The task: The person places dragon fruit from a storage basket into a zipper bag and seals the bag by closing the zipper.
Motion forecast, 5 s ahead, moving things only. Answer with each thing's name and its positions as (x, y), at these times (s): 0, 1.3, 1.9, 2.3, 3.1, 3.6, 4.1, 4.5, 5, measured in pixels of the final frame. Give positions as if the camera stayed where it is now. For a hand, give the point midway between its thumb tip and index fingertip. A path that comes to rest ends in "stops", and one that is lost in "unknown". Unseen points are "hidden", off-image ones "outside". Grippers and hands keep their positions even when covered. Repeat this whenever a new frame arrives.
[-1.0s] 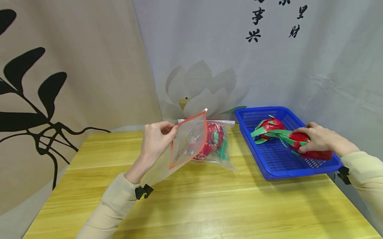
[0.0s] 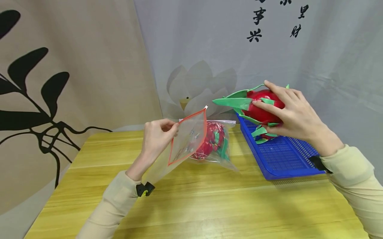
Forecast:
clear bag with red zipper: (176, 150) (170, 157) (166, 150) (161, 143) (147, 139) (163, 144) (168, 147) (170, 150) (171, 150)
red dragon fruit: (262, 107) (207, 125) (194, 137) (192, 139) (189, 144) (191, 142) (191, 144) (192, 147) (193, 146)
left hand: (175, 126) (179, 125) (176, 125) (175, 123) (176, 128) (175, 131) (175, 130) (177, 133) (175, 131)
right hand: (253, 116) (205, 132) (193, 143) (190, 146) (189, 151) (188, 141) (184, 138) (183, 139) (181, 133)

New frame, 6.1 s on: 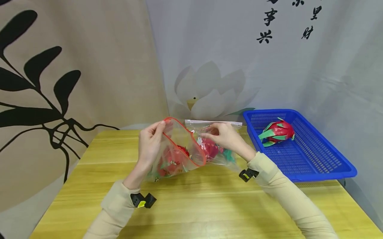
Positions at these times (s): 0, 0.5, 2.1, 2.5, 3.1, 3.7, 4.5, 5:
clear bag with red zipper: (175, 151) (171, 150) (178, 158) (178, 157) (179, 157) (178, 158) (178, 160) (177, 160)
red dragon fruit: (279, 131) (279, 131) (279, 131) (278, 131) (282, 136) (281, 139) (281, 132) (283, 112)
right hand: (200, 137) (195, 144) (243, 115) (276, 127) (282, 137) (280, 139) (280, 132) (280, 114)

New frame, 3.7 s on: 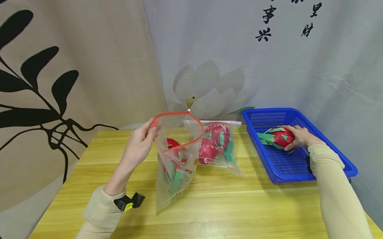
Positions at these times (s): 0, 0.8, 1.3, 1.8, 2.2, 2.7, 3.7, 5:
clear bag with red zipper: (176, 158) (175, 160) (175, 161) (175, 161) (174, 161) (175, 162) (169, 164) (172, 163)
red dragon fruit: (174, 159) (173, 161) (172, 162) (172, 163) (171, 163) (172, 163) (174, 169) (173, 173)
red dragon fruit: (281, 138) (281, 131) (281, 111) (261, 103) (225, 98) (193, 115) (176, 137) (182, 146)
right hand: (279, 138) (280, 131) (279, 113) (258, 106) (224, 103) (192, 119) (176, 143) (196, 148)

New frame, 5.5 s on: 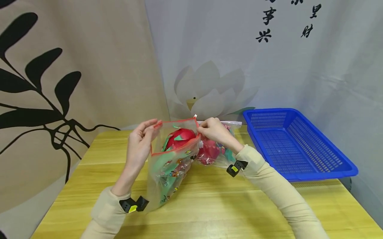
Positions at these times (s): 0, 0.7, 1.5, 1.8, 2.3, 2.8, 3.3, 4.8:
clear bag with red zipper: (171, 161) (172, 162) (170, 157) (169, 157) (163, 156) (160, 154) (159, 156) (162, 147)
red dragon fruit: (175, 172) (175, 172) (178, 169) (178, 169) (174, 169) (172, 168) (170, 167) (171, 164)
red dragon fruit: (181, 144) (183, 147) (182, 145) (182, 145) (176, 144) (172, 144) (171, 143) (175, 144)
left hand: (151, 123) (154, 128) (144, 121) (142, 121) (136, 118) (137, 122) (168, 127) (181, 118)
right hand: (195, 133) (201, 134) (193, 129) (193, 118) (186, 121) (180, 117) (176, 115) (182, 117)

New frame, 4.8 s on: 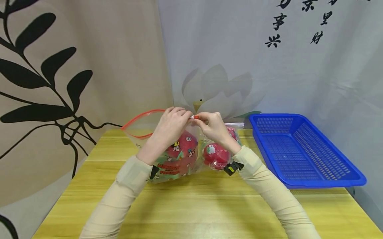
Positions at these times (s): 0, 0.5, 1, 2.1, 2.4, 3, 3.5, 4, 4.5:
red dragon fruit: (182, 145) (182, 145) (180, 143) (178, 142) (179, 141) (179, 141) (178, 139) (178, 137) (178, 134)
left hand: (189, 119) (186, 121) (174, 123) (165, 124) (169, 125) (154, 128) (140, 128) (127, 126) (133, 123)
right hand: (190, 119) (189, 120) (189, 120) (190, 120) (191, 120) (194, 117) stops

